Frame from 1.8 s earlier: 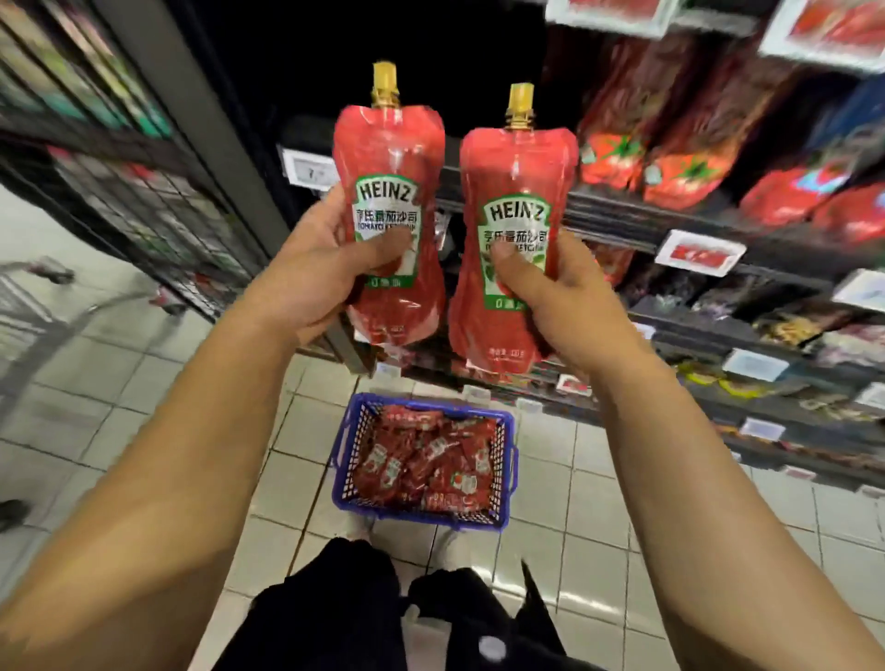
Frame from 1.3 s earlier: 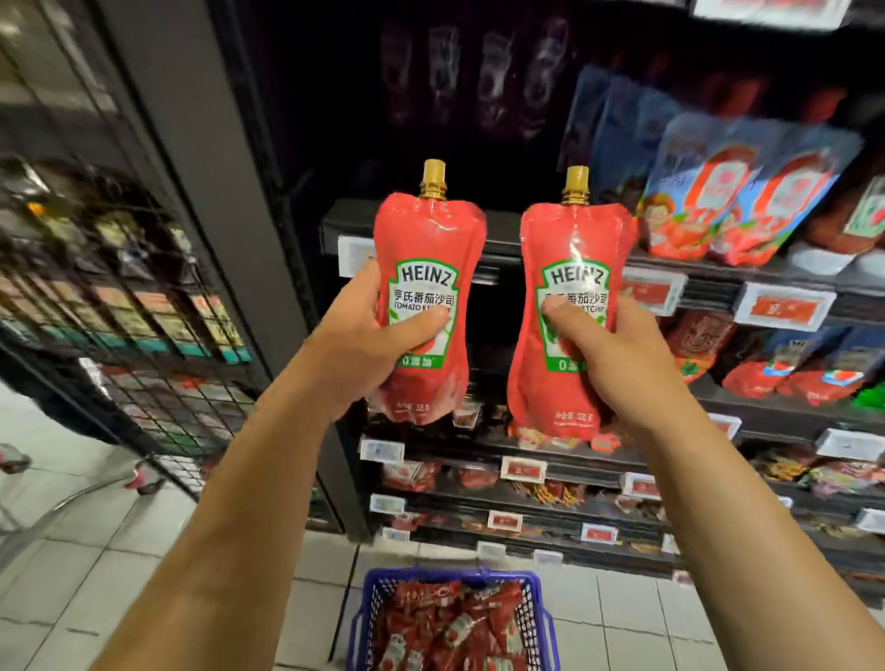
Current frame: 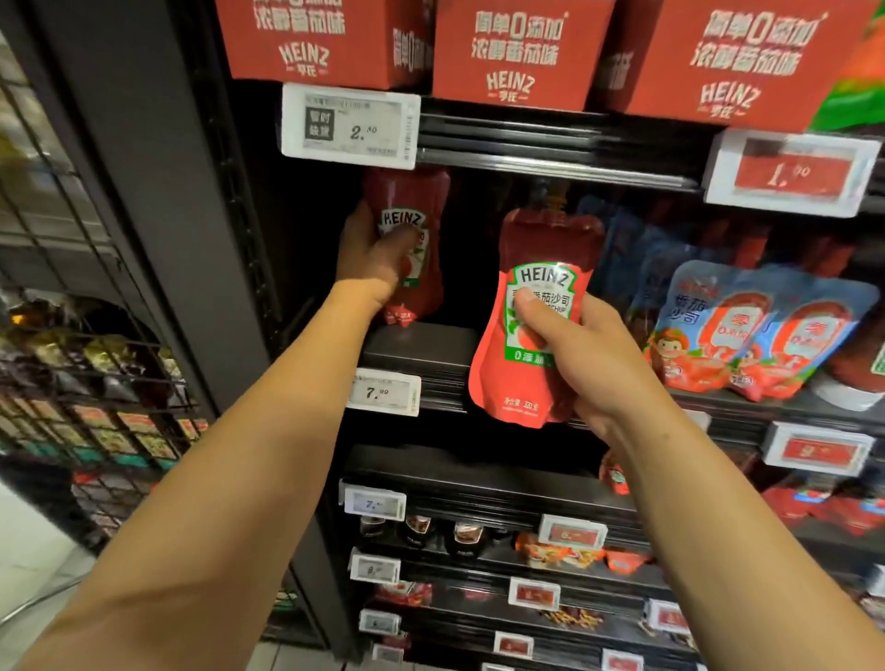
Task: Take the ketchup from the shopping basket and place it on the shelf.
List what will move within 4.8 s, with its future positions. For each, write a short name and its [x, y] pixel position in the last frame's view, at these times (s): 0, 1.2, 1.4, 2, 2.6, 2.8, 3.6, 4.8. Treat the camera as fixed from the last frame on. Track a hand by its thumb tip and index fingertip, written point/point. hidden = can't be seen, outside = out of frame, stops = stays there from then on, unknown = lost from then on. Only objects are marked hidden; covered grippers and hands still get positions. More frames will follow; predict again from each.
red Heinz ketchup pouch: [407, 242] [401, 226] [405, 224] [415, 200] [410, 188] stops
red Heinz ketchup pouch: [539, 311] [479, 210] [479, 205] [500, 200] [475, 193] [465, 190] [455, 187] [449, 193]
left hand: [410, 237]/[402, 204] [405, 230]/[355, 178] [420, 234]/[342, 163] [431, 232]/[389, 140] [420, 225]/[381, 153] [415, 222]/[379, 154] [424, 229]/[393, 198] [431, 223]/[390, 175]
right hand: [519, 293]/[511, 300] [457, 213]/[471, 206] [455, 212]/[470, 208] [481, 202]/[506, 194] [465, 217]/[498, 193] [457, 215]/[476, 206] [451, 245]/[466, 223] [449, 239]/[480, 213]

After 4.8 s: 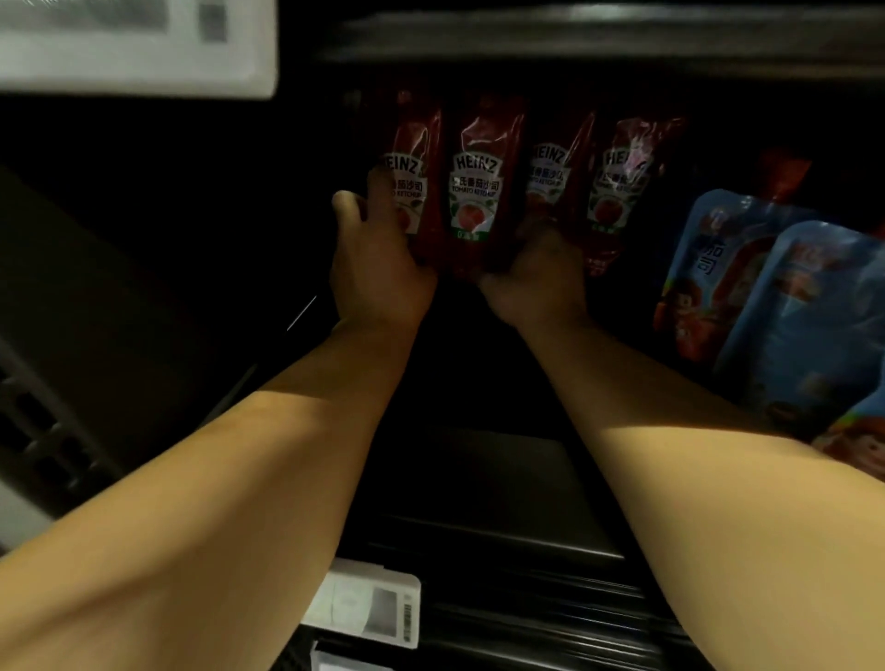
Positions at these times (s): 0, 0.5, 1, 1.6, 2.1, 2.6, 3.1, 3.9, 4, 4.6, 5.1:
left hand: [446, 241]/[382, 172] [437, 237]/[399, 198] [387, 297]/[389, 282] [379, 401]/[380, 380] outside outside outside outside outside outside outside
right hand: [474, 263]/[519, 223] [485, 262]/[507, 232] [608, 320]/[602, 306] [813, 610]/[860, 595] outside outside outside outside outside outside outside

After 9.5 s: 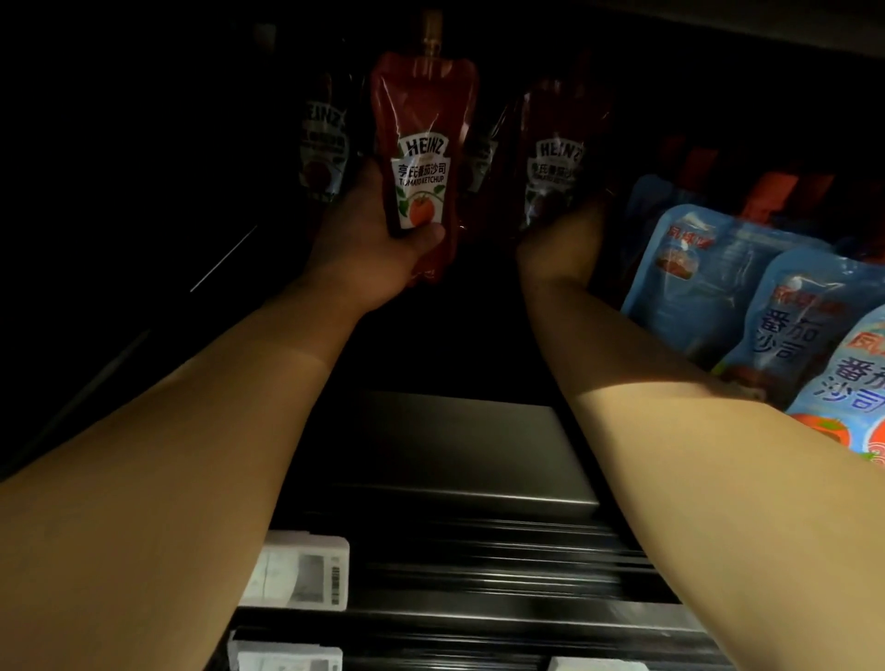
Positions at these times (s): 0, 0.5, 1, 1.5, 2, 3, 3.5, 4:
red Heinz ketchup pouch: [423, 166] [426, 166] [438, 164] [452, 163] [452, 172] stops
red Heinz ketchup pouch: [557, 163] [563, 162] [572, 155] [563, 161] [542, 170] [670, 655] [666, 607] [597, 299]
left hand: [441, 226]/[411, 164] [439, 217]/[419, 164] [428, 198]/[414, 155] [442, 210]/[420, 164] [418, 181]/[398, 148] [533, 659]/[571, 583] outside/[579, 520] [383, 296]/[386, 263]
right hand: [544, 222]/[567, 193] [509, 209]/[568, 190] [503, 189]/[614, 144] [510, 208]/[562, 189] [516, 198]/[551, 183] [549, 464]/[528, 517] [617, 391]/[528, 488] [563, 340]/[559, 324]

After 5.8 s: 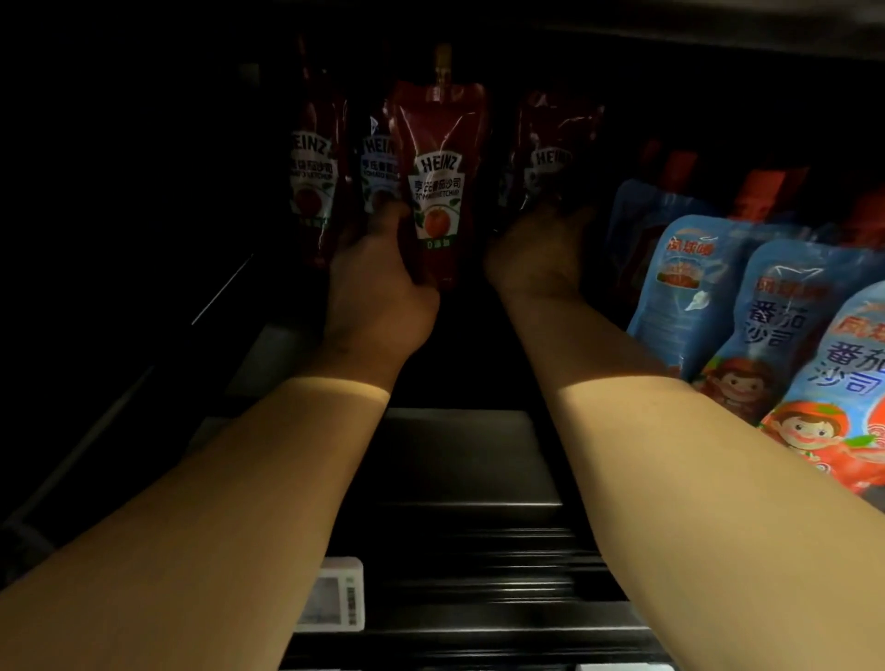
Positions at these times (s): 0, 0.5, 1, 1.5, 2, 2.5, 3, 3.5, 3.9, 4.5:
red Heinz ketchup pouch: [314, 173] [314, 173] [314, 173] [320, 165] [333, 167] [329, 169] [330, 193] stops
red Heinz ketchup pouch: [438, 184] [478, 173] [483, 167] [475, 176] [480, 178] [480, 195] stops
red Heinz ketchup pouch: [552, 169] [562, 161] [562, 161] [554, 171] [550, 171] [550, 173] [547, 205] stops
left hand: [435, 271]/[408, 200] [417, 283]/[434, 232] [379, 225]/[307, 188] [404, 237]/[300, 196] [403, 247]/[320, 201] [344, 224]/[318, 228] [312, 315]/[317, 306] [186, 588]/[183, 590] outside outside
right hand: [508, 235]/[560, 194] [438, 210]/[498, 169] [467, 216]/[553, 168] [446, 229]/[562, 190] [451, 236]/[560, 193] [471, 249]/[558, 202] [523, 334]/[528, 323] outside/[782, 660] outside outside

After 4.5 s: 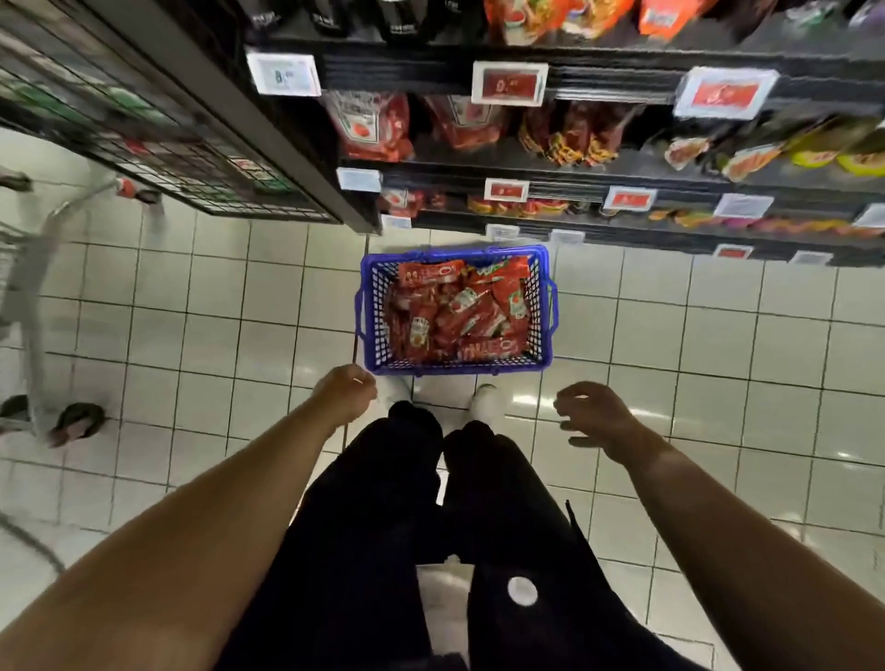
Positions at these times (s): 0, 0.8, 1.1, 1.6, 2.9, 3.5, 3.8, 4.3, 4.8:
red Heinz ketchup pouch: [419, 331] [421, 321] [421, 323] [418, 328] [215, 52] hidden hidden hidden hidden
red Heinz ketchup pouch: [499, 271] [496, 270] [497, 271] [482, 292] [480, 12] hidden hidden hidden hidden
left hand: [375, 389]/[375, 386] [438, 339]/[404, 322] [434, 342]/[405, 324] [428, 340]/[418, 330] [270, 39]/[265, 2] unknown
right hand: [555, 406]/[557, 406] [512, 257]/[519, 267] [505, 260]/[515, 265] [494, 301]/[505, 297] [425, 149]/[435, 40] unknown

